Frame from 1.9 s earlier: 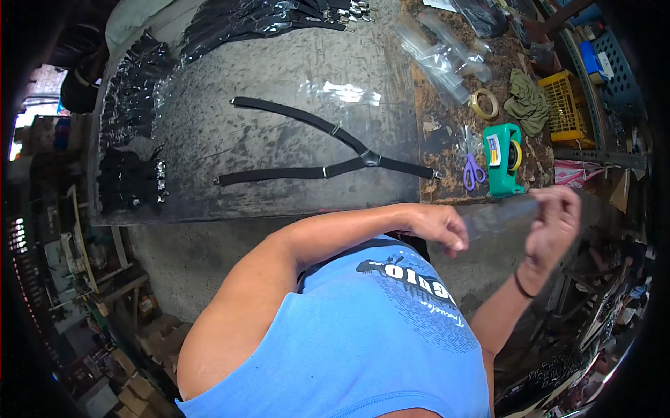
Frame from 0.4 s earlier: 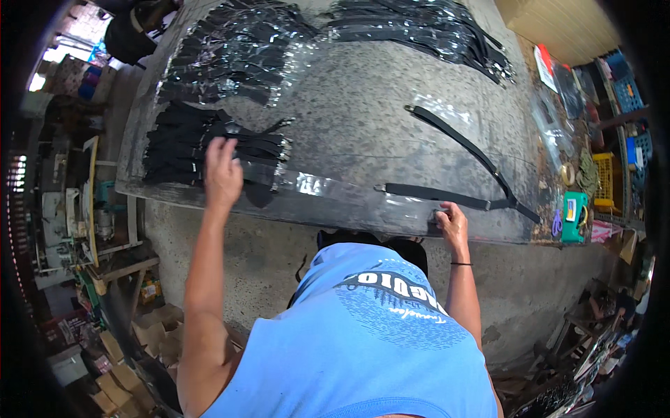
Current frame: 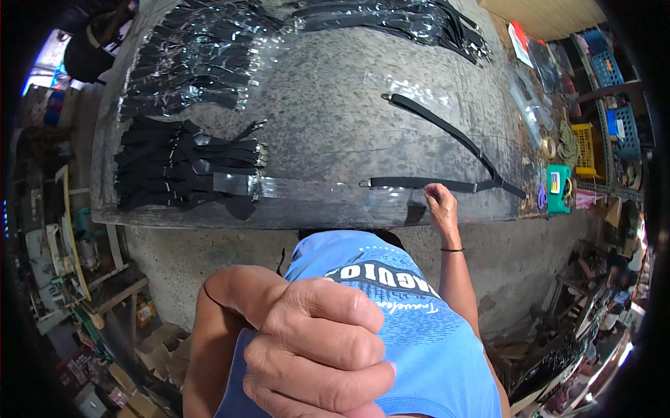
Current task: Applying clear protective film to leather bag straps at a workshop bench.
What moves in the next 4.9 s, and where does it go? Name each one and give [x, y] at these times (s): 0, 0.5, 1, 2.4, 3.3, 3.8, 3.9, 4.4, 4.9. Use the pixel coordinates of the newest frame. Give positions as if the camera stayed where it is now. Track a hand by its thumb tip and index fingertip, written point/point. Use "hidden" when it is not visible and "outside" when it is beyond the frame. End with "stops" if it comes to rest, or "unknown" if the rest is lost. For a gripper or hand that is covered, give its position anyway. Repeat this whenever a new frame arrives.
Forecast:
clear plastic sleeve: [319, 190] [311, 180] [305, 166] [302, 207] [309, 211] [359, 205] stops
left hand: outside [393, 185]/[396, 167] [282, 123]/[287, 125] [416, 181]/[410, 178] [422, 182]/[416, 176] [419, 180]/[415, 176] [420, 180]/[415, 176] [420, 181]/[417, 175] [415, 178]/[412, 172]
right hand: [429, 196]/[428, 189] [403, 174]/[399, 173] [392, 151]/[394, 128] [448, 183]/[449, 172] [452, 181]/[450, 175] [451, 178]/[448, 170] [450, 179]/[447, 172] [451, 177]/[448, 170] [456, 175]/[454, 168]

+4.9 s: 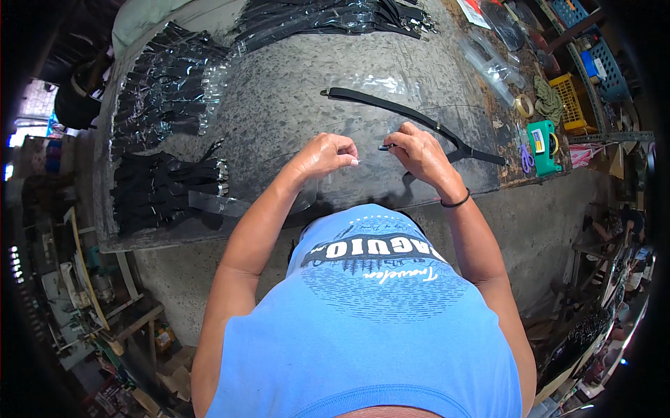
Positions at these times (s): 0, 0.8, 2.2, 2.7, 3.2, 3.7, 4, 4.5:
clear plastic sleeve: [301, 201] [305, 200] [305, 202] [308, 204] [310, 205] [306, 212] [301, 216] [330, 205]
left hand: [354, 163]/[351, 158] [363, 164]/[363, 164] [368, 164]/[368, 164] [364, 175]/[363, 174] [355, 171]/[354, 174] [303, 217]/[310, 204] [247, 230]/[246, 228] [260, 233]/[253, 219]
right hand: [396, 150]/[391, 143] [384, 162]/[380, 150] [380, 164]/[377, 157] [379, 170]/[378, 166] [365, 180]/[374, 179] [373, 183]/[380, 184] [396, 177]/[402, 179] [424, 167]/[429, 171]

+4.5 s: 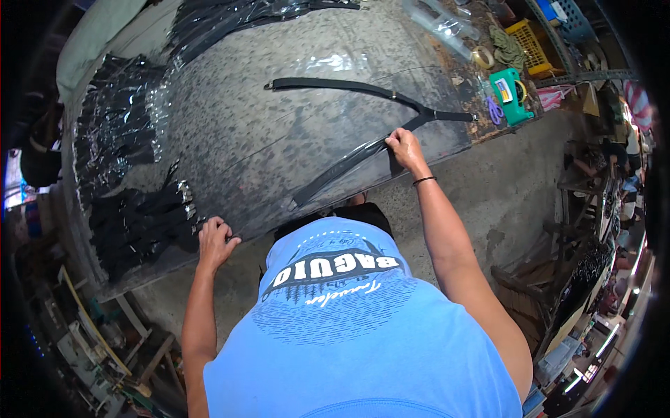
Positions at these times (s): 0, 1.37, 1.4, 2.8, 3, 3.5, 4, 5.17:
clear plastic sleeve: [298, 200] [314, 177] [315, 175] [309, 180] [309, 179] [321, 170] stops
left hand: [238, 244]/[228, 232] [328, 157]/[320, 144] [338, 152]/[331, 140] [376, 135]/[368, 135] [382, 131]/[375, 131] [399, 124]/[392, 123] [329, 199]/[309, 177] [198, 245]/[175, 253]
right hand: [388, 139]/[394, 142] [392, 134]/[396, 138] [396, 133]/[399, 135] [420, 122]/[422, 106] unknown

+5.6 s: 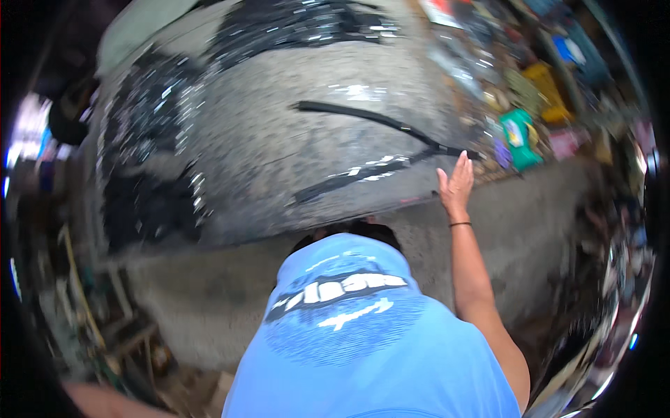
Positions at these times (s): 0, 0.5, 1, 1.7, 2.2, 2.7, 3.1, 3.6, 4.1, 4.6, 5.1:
clear plastic sleeve: [354, 93] hidden hidden hidden [362, 108] [360, 119] [387, 125] [447, 167] [477, 285] [480, 305] [438, 276]

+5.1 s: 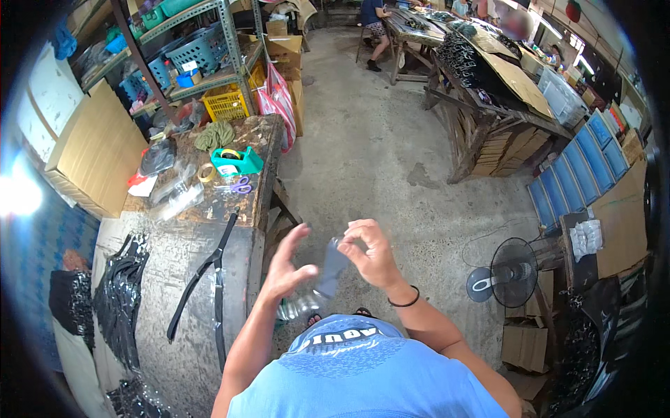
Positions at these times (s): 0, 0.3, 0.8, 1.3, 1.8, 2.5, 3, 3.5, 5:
black Y-shaped strap with metal clips: [217, 255] [217, 255] [217, 255] [217, 255] [224, 253] [234, 254] [213, 261] stops
clear plastic sleeve: [325, 282] [320, 289] [291, 320] [204, 390] [150, 404] [150, 350] [149, 362] [152, 364] [154, 356]
left hand: [317, 270]/[301, 233] [355, 239]/[355, 244] [344, 258]/[347, 263] [196, 343]/[202, 344] [131, 417]/outside [153, 351]/[158, 353] [153, 330]/[157, 333] [160, 328]/[161, 331] [160, 327]/[160, 327]
right hand: [343, 244]/[350, 240] [358, 232]/[362, 227] [339, 250]/[340, 246] [209, 297]/[205, 288] [172, 326]/[169, 324] [169, 336]/[167, 331] [151, 308]/[150, 307] [153, 307]/[152, 306] [151, 305]/[147, 302]

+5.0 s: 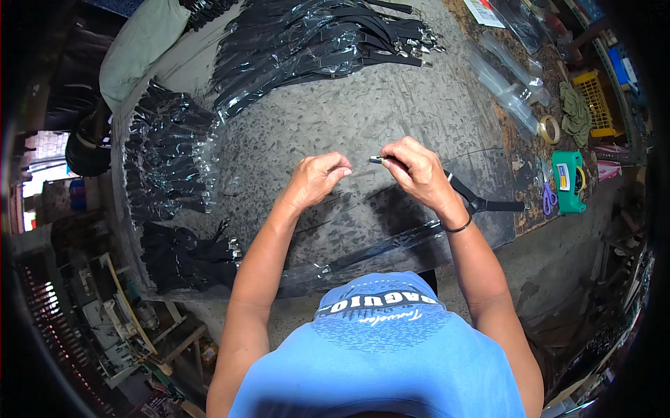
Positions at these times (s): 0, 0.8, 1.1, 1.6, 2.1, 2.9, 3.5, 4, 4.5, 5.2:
clear plastic sleeve: [288, 183] [297, 181] [299, 181] [295, 180] [306, 174] [326, 162] [337, 166] [326, 158] [385, 157] [387, 159]
left hand: [346, 171]/[344, 166] [363, 181]/[366, 180] [370, 178]/[373, 180] [362, 184]/[357, 189] [368, 183]/[361, 186] [376, 182]/[366, 179] [363, 183]/[359, 176] [246, 160]/[243, 154] [386, 152]/[386, 139] [424, 165]/[424, 159]
right hand: [387, 162]/[387, 154] [383, 172]/[381, 156] [384, 175]/[382, 155] [387, 174]/[389, 166] [396, 170]/[396, 161] [400, 170]/[400, 169] [406, 164]/[409, 164] [426, 161]/[428, 162] [448, 167]/[449, 166] [479, 204]/[483, 195]

